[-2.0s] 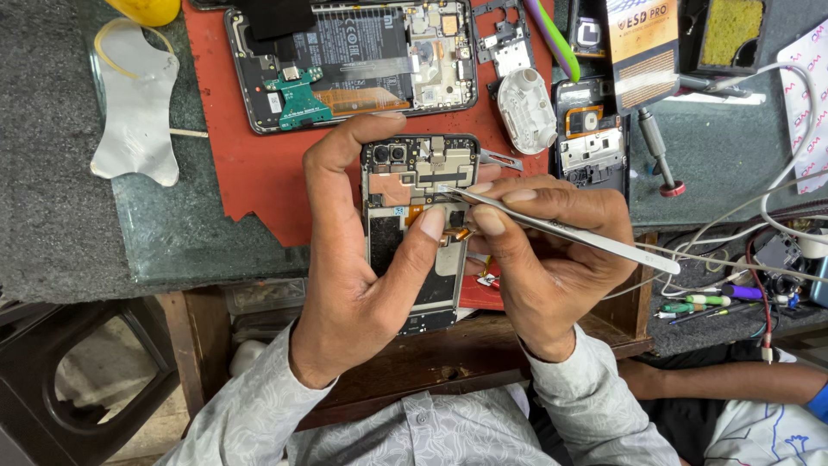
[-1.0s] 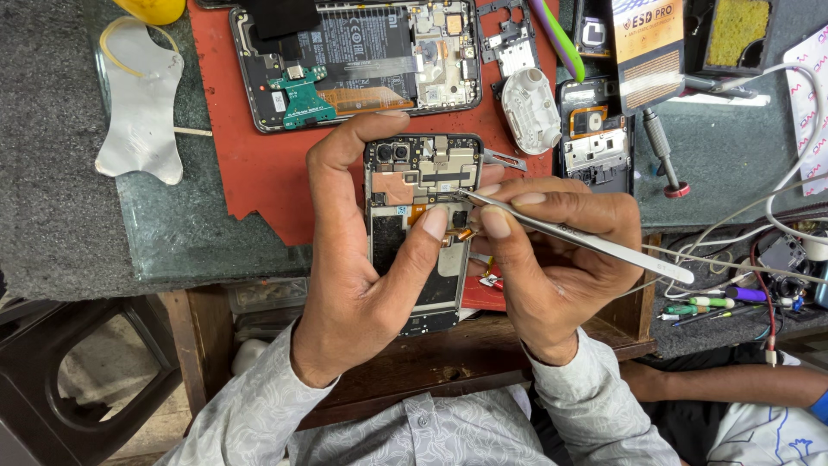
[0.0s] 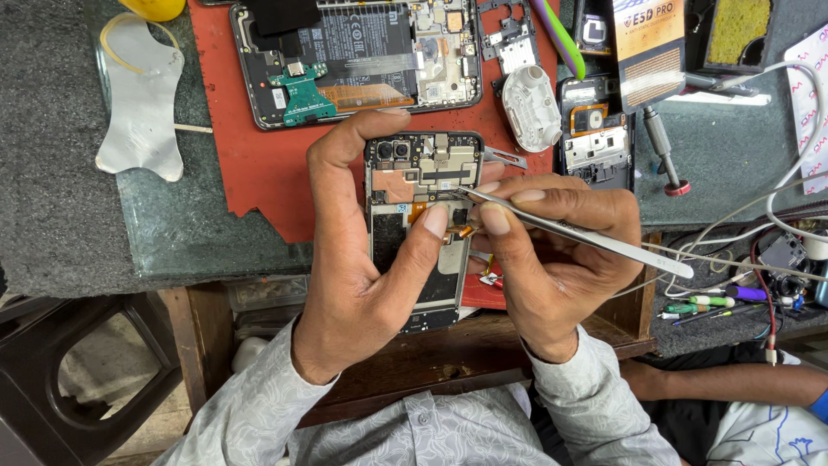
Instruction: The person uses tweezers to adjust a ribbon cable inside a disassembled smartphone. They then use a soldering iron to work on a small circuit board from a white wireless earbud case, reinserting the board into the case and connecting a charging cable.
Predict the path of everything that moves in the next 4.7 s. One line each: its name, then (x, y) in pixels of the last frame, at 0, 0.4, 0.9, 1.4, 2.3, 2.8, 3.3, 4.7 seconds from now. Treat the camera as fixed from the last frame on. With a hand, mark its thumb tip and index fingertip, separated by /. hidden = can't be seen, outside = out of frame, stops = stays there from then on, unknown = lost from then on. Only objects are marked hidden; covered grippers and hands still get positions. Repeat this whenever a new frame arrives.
metal tweezers: (577, 233) (573, 232) (565, 231) (570, 236) (568, 240) (566, 237) (561, 236) (558, 239)

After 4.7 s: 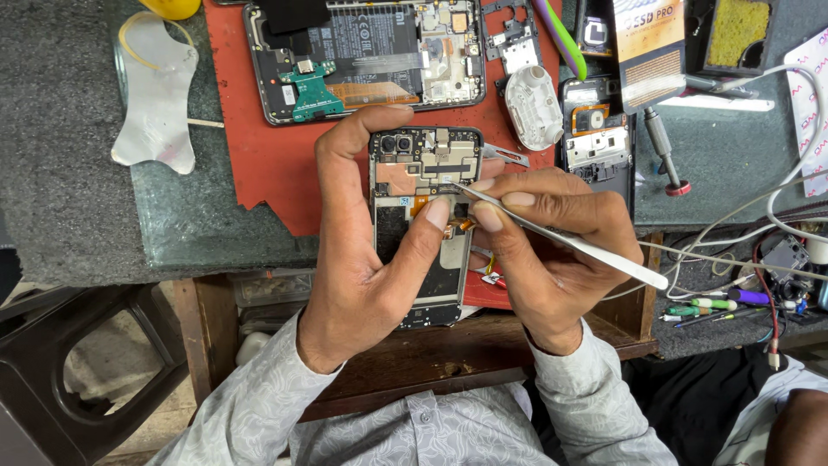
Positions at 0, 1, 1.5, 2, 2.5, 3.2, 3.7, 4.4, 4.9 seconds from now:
metal tweezers: (563, 236) (549, 233) (551, 237) (550, 224) (560, 202) (590, 186) (591, 181) (593, 184) (597, 215)
left hand: (443, 203)/(402, 114) (440, 198)/(397, 121) (434, 204)/(394, 118) (437, 195)/(392, 112) (437, 201)/(395, 118) (442, 211)/(403, 125) (448, 212)/(416, 124) (457, 212)/(425, 116) (450, 211)/(416, 128)
right hand: (489, 204)/(533, 204) (481, 205)/(518, 199) (490, 207)/(528, 199) (485, 198)/(515, 198) (496, 193)/(524, 185) (535, 184)/(544, 177) (528, 186)/(545, 178) (531, 191)/(547, 184) (524, 202)/(546, 197)

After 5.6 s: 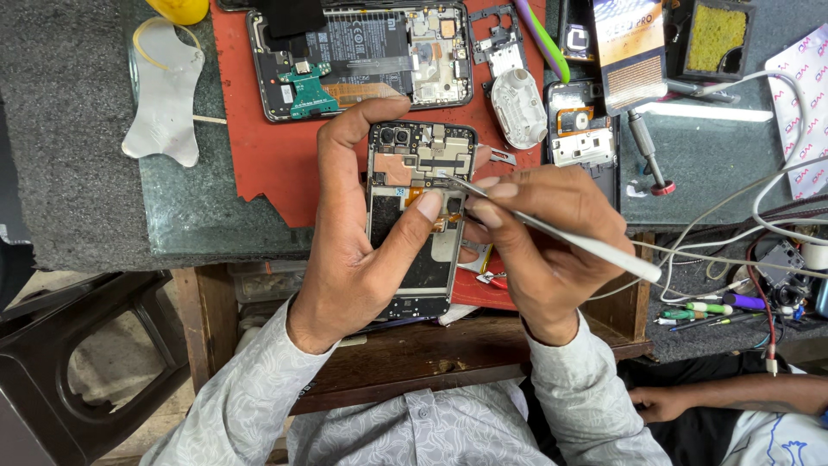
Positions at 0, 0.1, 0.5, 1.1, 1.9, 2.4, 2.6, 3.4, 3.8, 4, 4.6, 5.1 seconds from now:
disassembled smartphone with orange ribbon cable: (417, 220) (413, 221) (413, 223) (421, 227) (429, 232) (430, 231) (432, 223) (431, 217) (433, 220) (431, 223) (413, 217) (420, 223)
metal tweezers: (554, 228) (541, 235) (532, 234) (543, 208) (553, 189) (583, 170) (636, 163) (561, 220) (560, 214) (574, 203) (645, 209) (623, 427)
left hand: (432, 198)/(395, 121) (430, 196)/(394, 118) (429, 194)/(391, 113) (434, 199)/(403, 123) (441, 210)/(416, 116) (448, 207)/(413, 127) (445, 210)/(406, 127) (444, 215)/(420, 164) (446, 218)/(419, 160) (442, 217)/(409, 153) (428, 194)/(386, 121) (427, 214)/(398, 140)
right hand: (484, 204)/(507, 190) (474, 208)/(499, 196) (469, 208)/(489, 195) (493, 209)/(510, 205) (517, 205)/(526, 194) (575, 178)/(558, 177) (594, 177)/(563, 179) (465, 213)/(484, 181) (473, 211)/(486, 194) (484, 209)/(493, 195) (543, 206)/(545, 206) (635, 434)/(588, 407)

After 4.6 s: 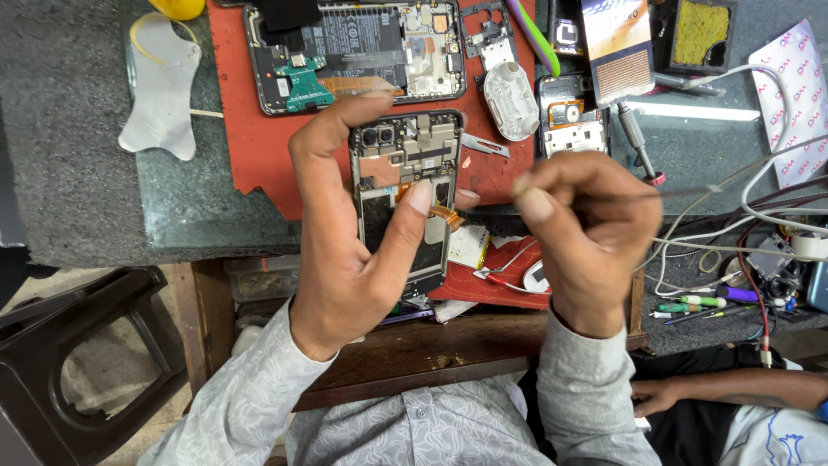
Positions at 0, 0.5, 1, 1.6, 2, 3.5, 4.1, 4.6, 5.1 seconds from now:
disassembled smartphone with orange ribbon cable: (405, 207) (413, 214) (432, 215) (439, 211) (435, 209) (423, 210) (418, 205) (381, 179) (373, 160)
metal tweezers: (634, 195) (624, 419) (649, 274) (553, 222) (561, 206) (680, 391) (703, 353) (571, 193) (548, 191)
left hand: (419, 185)/(377, 113) (420, 205)/(389, 132) (445, 202)/(414, 139) (449, 210)/(436, 166) (448, 211)/(420, 156) (437, 191)/(401, 111) (418, 192)/(372, 82) (301, 144)/(329, 47) (246, 134)/(301, 19)
right hand: (534, 197)/(537, 197) (636, 426)/(588, 400) (552, 260)/(565, 237) (471, 213)/(484, 197) (474, 211)/(486, 201) (645, 398)/(630, 377) (633, 335)/(634, 311) (512, 183)/(533, 171) (502, 164)/(515, 140)

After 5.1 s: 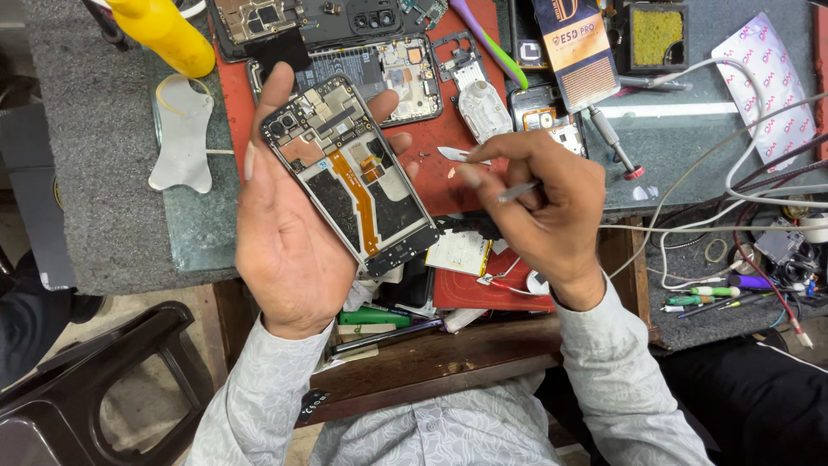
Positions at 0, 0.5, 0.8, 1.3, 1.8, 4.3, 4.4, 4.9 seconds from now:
disassembled smartphone with orange ribbon cable: (349, 175) (337, 177) (363, 191) (396, 209) (462, 208) hidden outside outside
metal tweezers: (515, 192) (408, 283) (418, 269) (437, 274) (488, 257) hidden (541, 42) (782, 327)
left hand: (244, 159)/(287, 76) (222, 153)/(264, 73) (269, 169)/(294, 73) (359, 203)/(353, 84) (301, 191)/(318, 60) (341, 169)/(341, 160) (341, 170)/(336, 155) (346, 175)/(338, 151)
right hand: (472, 173)/(479, 151) (382, 272)/(380, 201) (384, 288)/(398, 188) (407, 304)/(418, 196) (447, 350)/(475, 195) outside (610, 117)/(607, 75) (805, 293)/(803, 282)

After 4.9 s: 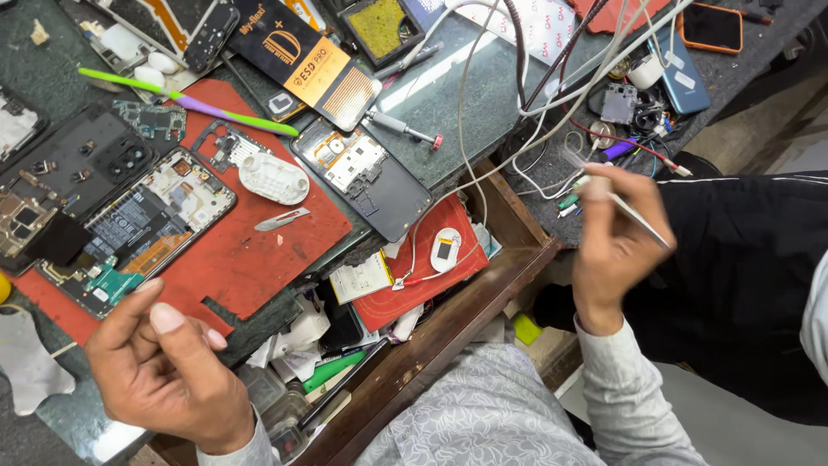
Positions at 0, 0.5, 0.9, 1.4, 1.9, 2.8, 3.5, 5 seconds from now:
metal tweezers: (618, 201) (490, 96) (482, 76) stops
white oval earbud case insert with circuit board: (445, 249) (445, 249) (445, 249) (445, 249) (445, 249) (445, 249) (431, 239) (199, 312)
left hand: (159, 306)/(143, 289) (179, 301)/(169, 287) (180, 291)/(175, 280) (175, 295)/(156, 281) (345, 409)/(340, 387) (355, 347)/(356, 319) (312, 370)/(303, 353) (115, 321)/(32, 289)
right hand: (597, 174)/(593, 166) (485, 124)/(500, 83) (509, 139)/(507, 112) (495, 222)/(493, 214) (437, 256)/(443, 256) (456, 238)/(438, 219) (447, 234)/(436, 220) (282, 263)/(254, 259)

